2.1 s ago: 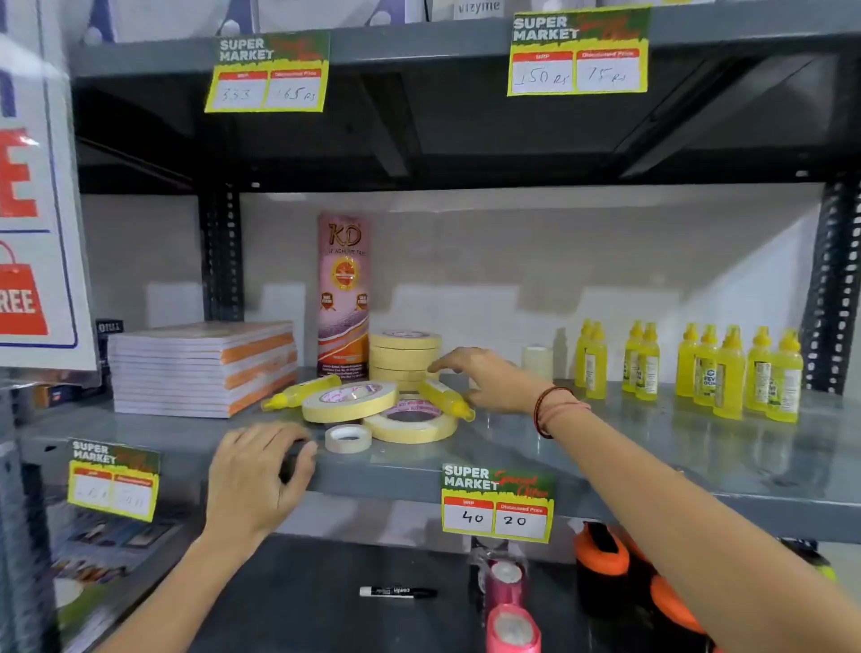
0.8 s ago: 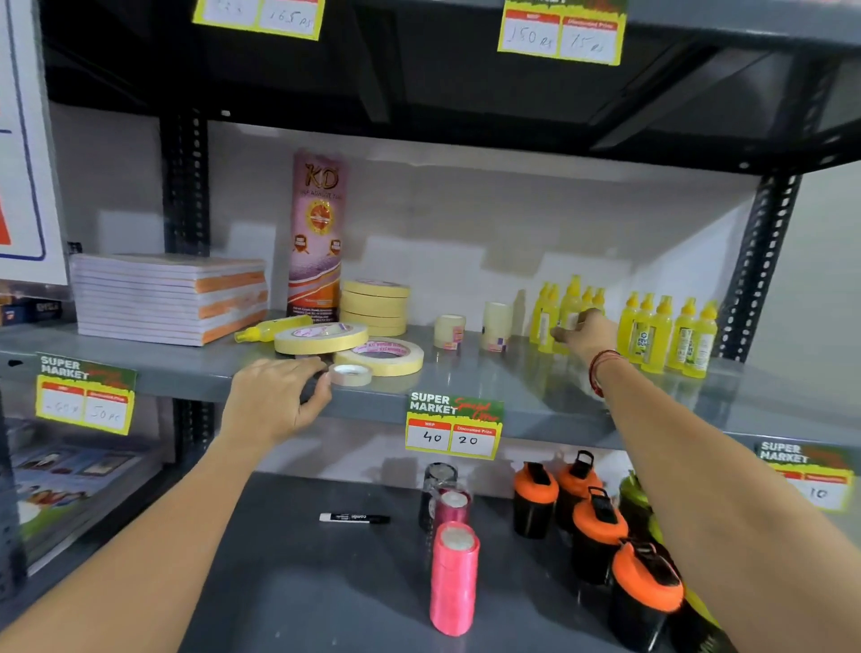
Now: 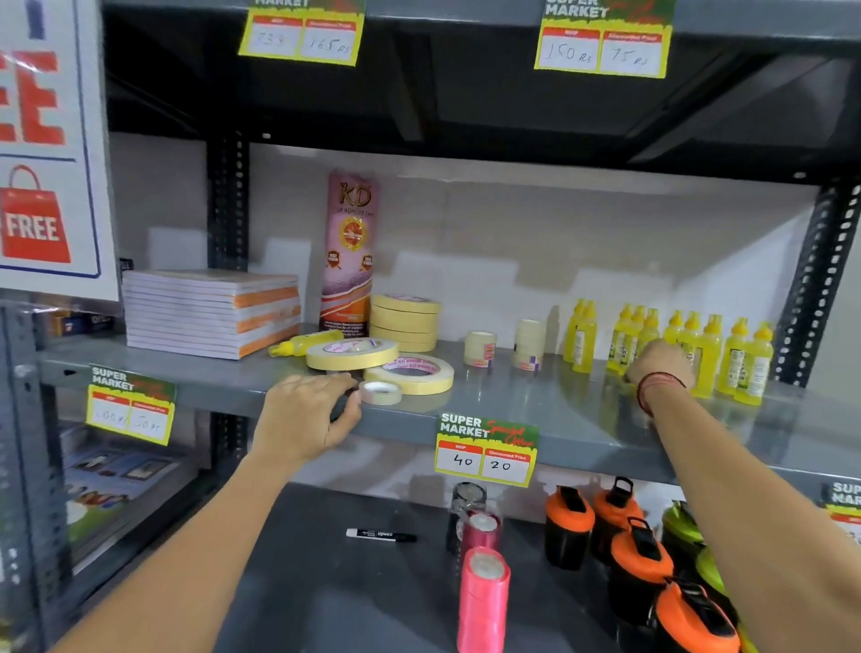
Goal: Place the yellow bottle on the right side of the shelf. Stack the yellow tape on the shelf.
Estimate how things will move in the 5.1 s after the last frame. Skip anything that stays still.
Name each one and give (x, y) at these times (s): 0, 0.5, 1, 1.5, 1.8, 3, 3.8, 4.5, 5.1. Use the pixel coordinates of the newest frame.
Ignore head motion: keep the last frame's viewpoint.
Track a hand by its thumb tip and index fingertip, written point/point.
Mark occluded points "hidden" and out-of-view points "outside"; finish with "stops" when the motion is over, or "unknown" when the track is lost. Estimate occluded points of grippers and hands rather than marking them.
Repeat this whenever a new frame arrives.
yellow glue bottle: (305, 343) (305, 343) (298, 345) (351, 293) (465, 297) (603, 338) (593, 341) stops
yellow masking tape roll: (352, 353) (352, 353) (352, 353) (352, 353) (352, 353) (352, 353) (360, 327) (400, 297) (397, 294)
right hand: (643, 366)/(646, 363) (345, 311)/(335, 309) (322, 335)/(303, 335) (358, 320)/(365, 303) (457, 319)/(475, 318) (598, 344)/(601, 336) (366, 328)/(367, 326) (382, 300)/(396, 291) (387, 329)/(388, 330)

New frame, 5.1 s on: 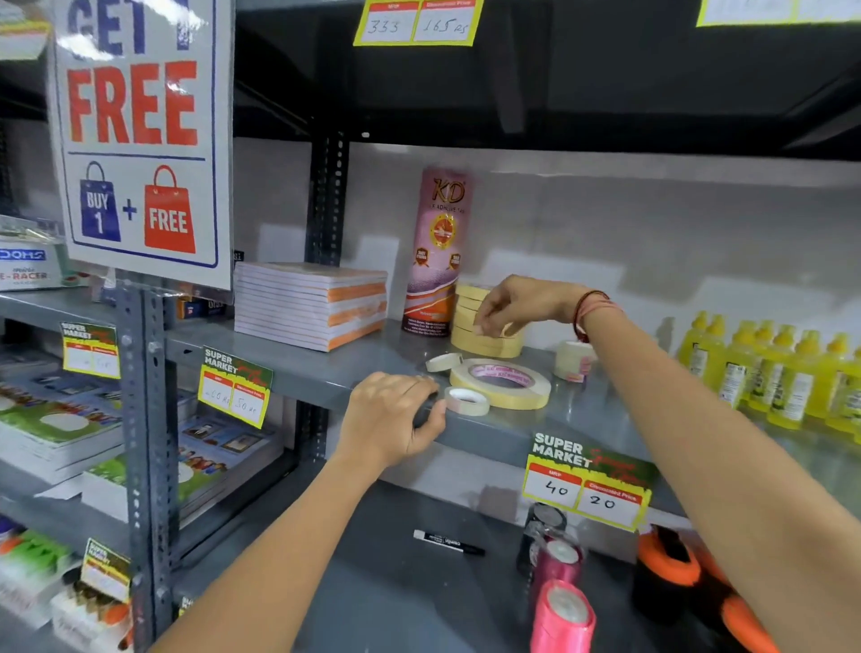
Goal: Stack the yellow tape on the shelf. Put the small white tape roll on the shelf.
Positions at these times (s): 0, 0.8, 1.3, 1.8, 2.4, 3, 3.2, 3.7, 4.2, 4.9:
yellow masking tape roll: (500, 382) (544, 337) (505, 270) (490, 287) stops
small white tape roll: (443, 362) (443, 362) (443, 362) (443, 362) (443, 362) (477, 381) (546, 316) (574, 344) (575, 353) (575, 355)
small white tape roll: (467, 401) (467, 401) (467, 401) (467, 401) (467, 401) (467, 401) (467, 401) (467, 401) (467, 401) (496, 347)
right hand: (477, 333)/(478, 334) (544, 339)/(529, 331) (503, 287)/(514, 282) (473, 287)/(482, 281) (474, 297)/(491, 283) (478, 388)/(459, 374) (529, 320)/(538, 313) (554, 338)/(579, 339) (553, 348)/(588, 345) (497, 347)/(500, 332)

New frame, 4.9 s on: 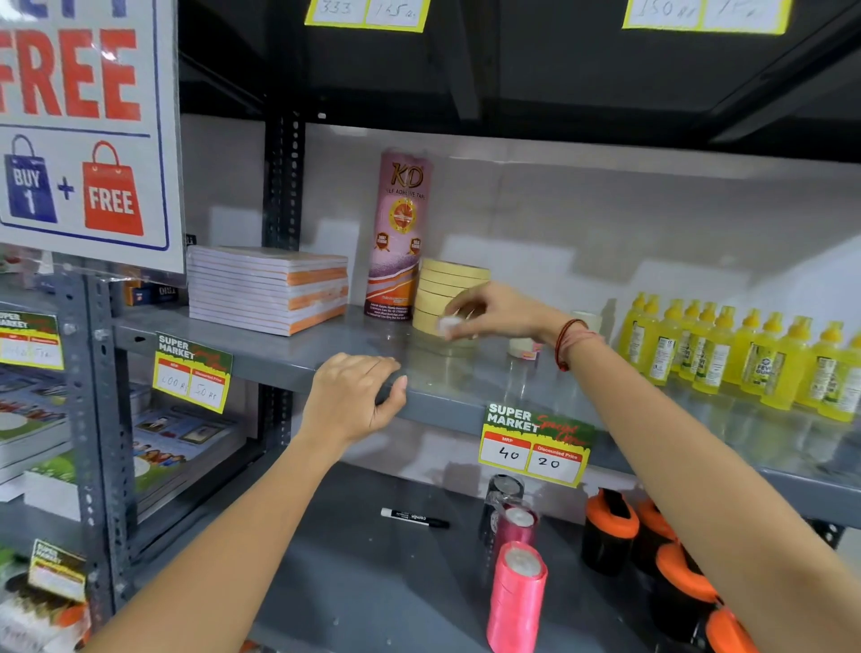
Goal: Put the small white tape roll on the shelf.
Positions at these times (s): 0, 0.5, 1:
small white tape roll: (453, 326) (529, 319) (527, 320)
right hand: (455, 326)/(458, 313) (512, 311)/(530, 314) (510, 308)/(537, 326)

